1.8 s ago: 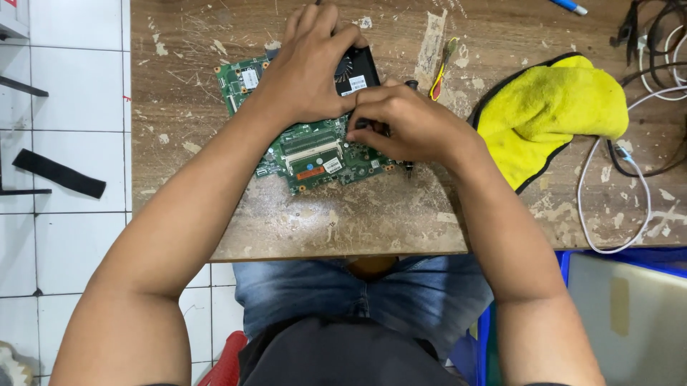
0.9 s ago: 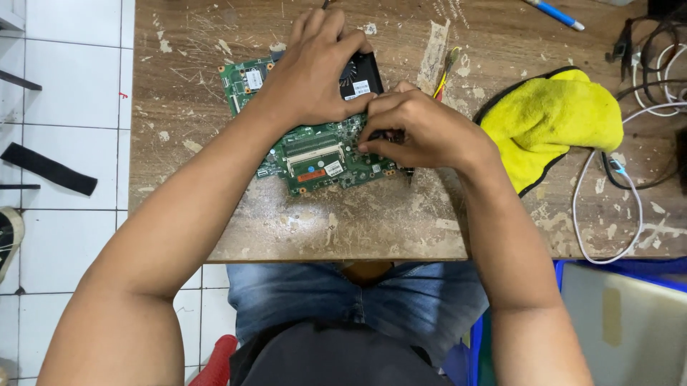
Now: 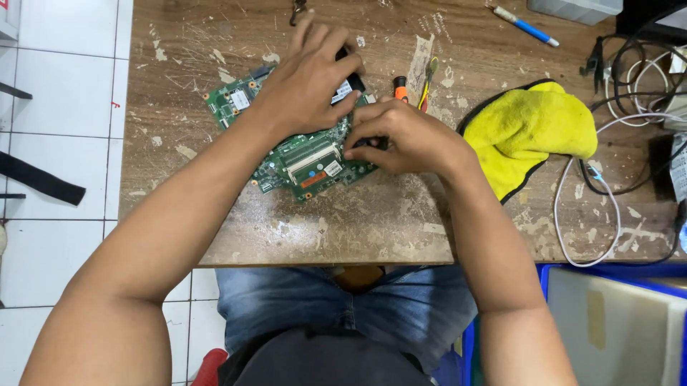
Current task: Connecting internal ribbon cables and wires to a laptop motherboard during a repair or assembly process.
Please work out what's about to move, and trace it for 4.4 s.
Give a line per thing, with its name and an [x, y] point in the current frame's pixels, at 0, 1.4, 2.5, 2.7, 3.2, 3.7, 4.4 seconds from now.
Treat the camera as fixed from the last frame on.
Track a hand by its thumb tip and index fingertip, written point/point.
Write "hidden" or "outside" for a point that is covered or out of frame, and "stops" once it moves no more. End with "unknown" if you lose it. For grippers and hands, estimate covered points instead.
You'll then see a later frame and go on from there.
left hand: [359, 96]/[355, 74] [365, 99]/[364, 99] stops
right hand: [347, 159]/[342, 154] [343, 135]/[340, 131] [338, 140]/[346, 137] [340, 146]/[364, 150] [335, 143]/[343, 136] [335, 144]/[348, 139] [338, 137]/[347, 134]

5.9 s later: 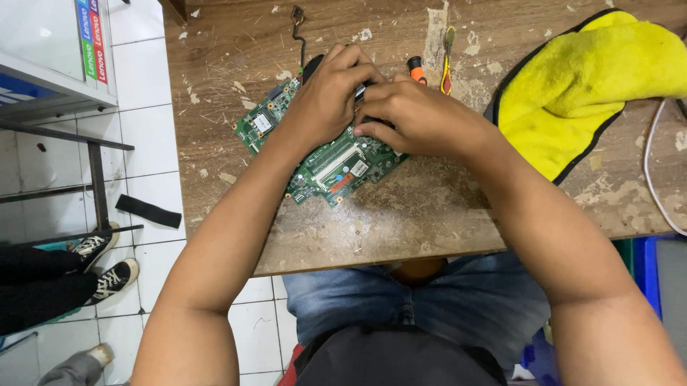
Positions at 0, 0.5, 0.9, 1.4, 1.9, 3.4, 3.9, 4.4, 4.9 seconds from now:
left hand: [366, 85]/[380, 89] [375, 88]/[383, 92] [346, 83]/[373, 83] [341, 84]/[374, 84] [343, 83]/[374, 83] [339, 84]/[374, 81] [348, 82]/[371, 81] [343, 81]/[371, 80] [341, 83]/[372, 83]
right hand: [358, 132]/[365, 128] [345, 143]/[343, 140] [352, 122]/[358, 119] [346, 137]/[346, 136] [346, 136]/[347, 134] [345, 132]/[348, 132] [353, 118]/[359, 115] [352, 118]/[356, 113] [352, 129]/[355, 129]

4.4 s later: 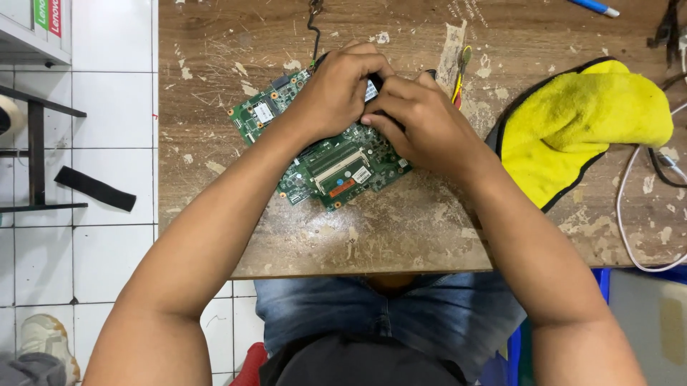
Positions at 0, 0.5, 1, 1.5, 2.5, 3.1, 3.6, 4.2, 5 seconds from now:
small black brush-like tool: hidden hidden hidden hidden hidden hidden [387, 150] [383, 157] [377, 178]
left hand: [356, 82]/[386, 85] [354, 83]/[387, 89] [356, 82]/[387, 88] [355, 83]/[388, 86] [355, 82]/[387, 87] [368, 75]/[393, 79] [368, 69]/[381, 69] [376, 69]/[386, 73] [380, 72]/[388, 74]
right hand: [364, 122]/[369, 118] [363, 134]/[365, 133] [361, 138]/[371, 140] [365, 135]/[372, 133] [365, 139]/[367, 141] [363, 127]/[365, 123] [352, 168]/[358, 165] [352, 171]/[346, 167] [346, 200]/[336, 194]

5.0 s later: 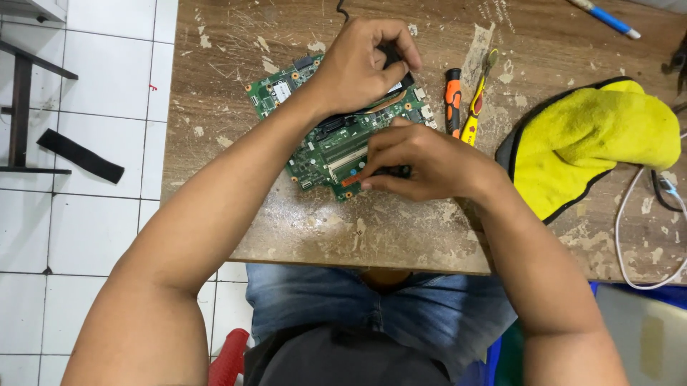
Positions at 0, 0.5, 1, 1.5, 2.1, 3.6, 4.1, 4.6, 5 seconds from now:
green laptop motherboard with fan: [339, 122] [340, 121] [340, 121] [346, 119] [346, 118] hidden [362, 86] [367, 95] [363, 85]
small black brush-like tool: [395, 172] [390, 178] [389, 175] [393, 172] [382, 180] [401, 149] [405, 141] [404, 146] [419, 138]
left hand: [407, 65]/[416, 68] [409, 65]/[415, 69] [403, 72]/[415, 77] [408, 98]/[423, 115] [415, 91]/[427, 105] unknown
right hand: [361, 191]/[351, 184] [362, 188]/[363, 184] [363, 196]/[354, 190] [369, 199]/[362, 193] [363, 202]/[354, 203] [364, 166]/[364, 165] [374, 153]/[376, 146] [379, 167]/[383, 144] [387, 166]/[395, 137]

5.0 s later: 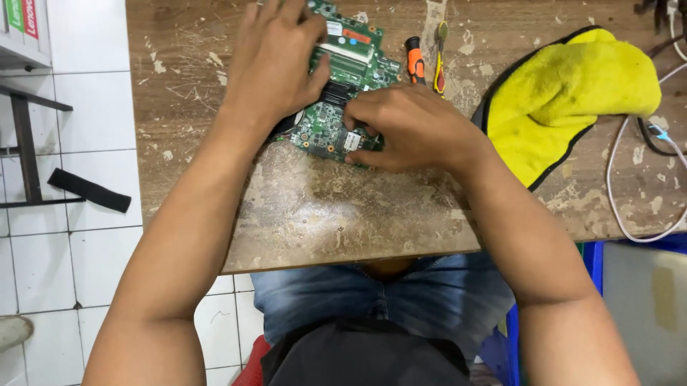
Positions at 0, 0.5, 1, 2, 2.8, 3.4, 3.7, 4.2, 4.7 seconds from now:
green laptop motherboard with fan: [320, 81] [318, 75] [317, 69] [292, 64] stops
orange and black screwdriver: [416, 71] [413, 70] [410, 69] [383, 67] [383, 80] [376, 83] [381, 79] [379, 80] [389, 74]
small black brush-like tool: [389, 125] [406, 110] [380, 122] stops
left hand: [324, 55]/[317, 37] [381, 103]/[364, 76] [383, 137]/[379, 104] [358, 135]/[354, 96] [354, 134]/[357, 93] [358, 130]/[372, 84] [359, 121]/[375, 89] [358, 120]/[366, 92] [360, 121]/[356, 99]
right hand: [356, 159]/[357, 129] [387, 85]/[395, 84] [414, 86]/[417, 51] [373, 88]/[385, 19] [372, 104]/[383, 50] [369, 104]/[363, 53] [364, 101]/[369, 45] [359, 94]/[359, 52] [368, 97]/[365, 30]

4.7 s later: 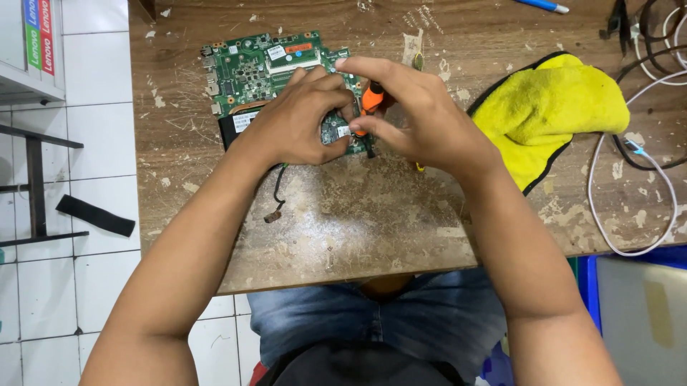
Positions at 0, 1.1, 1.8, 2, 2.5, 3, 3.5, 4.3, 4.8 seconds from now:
right hand: [351, 126]/[345, 68] [354, 136]/[347, 75] [368, 134]/[343, 90] [353, 132]/[354, 81] [361, 127]/[348, 79] [369, 132]/[343, 91] [359, 129]/[349, 65] [372, 129]/[344, 76] [359, 133]/[347, 66]

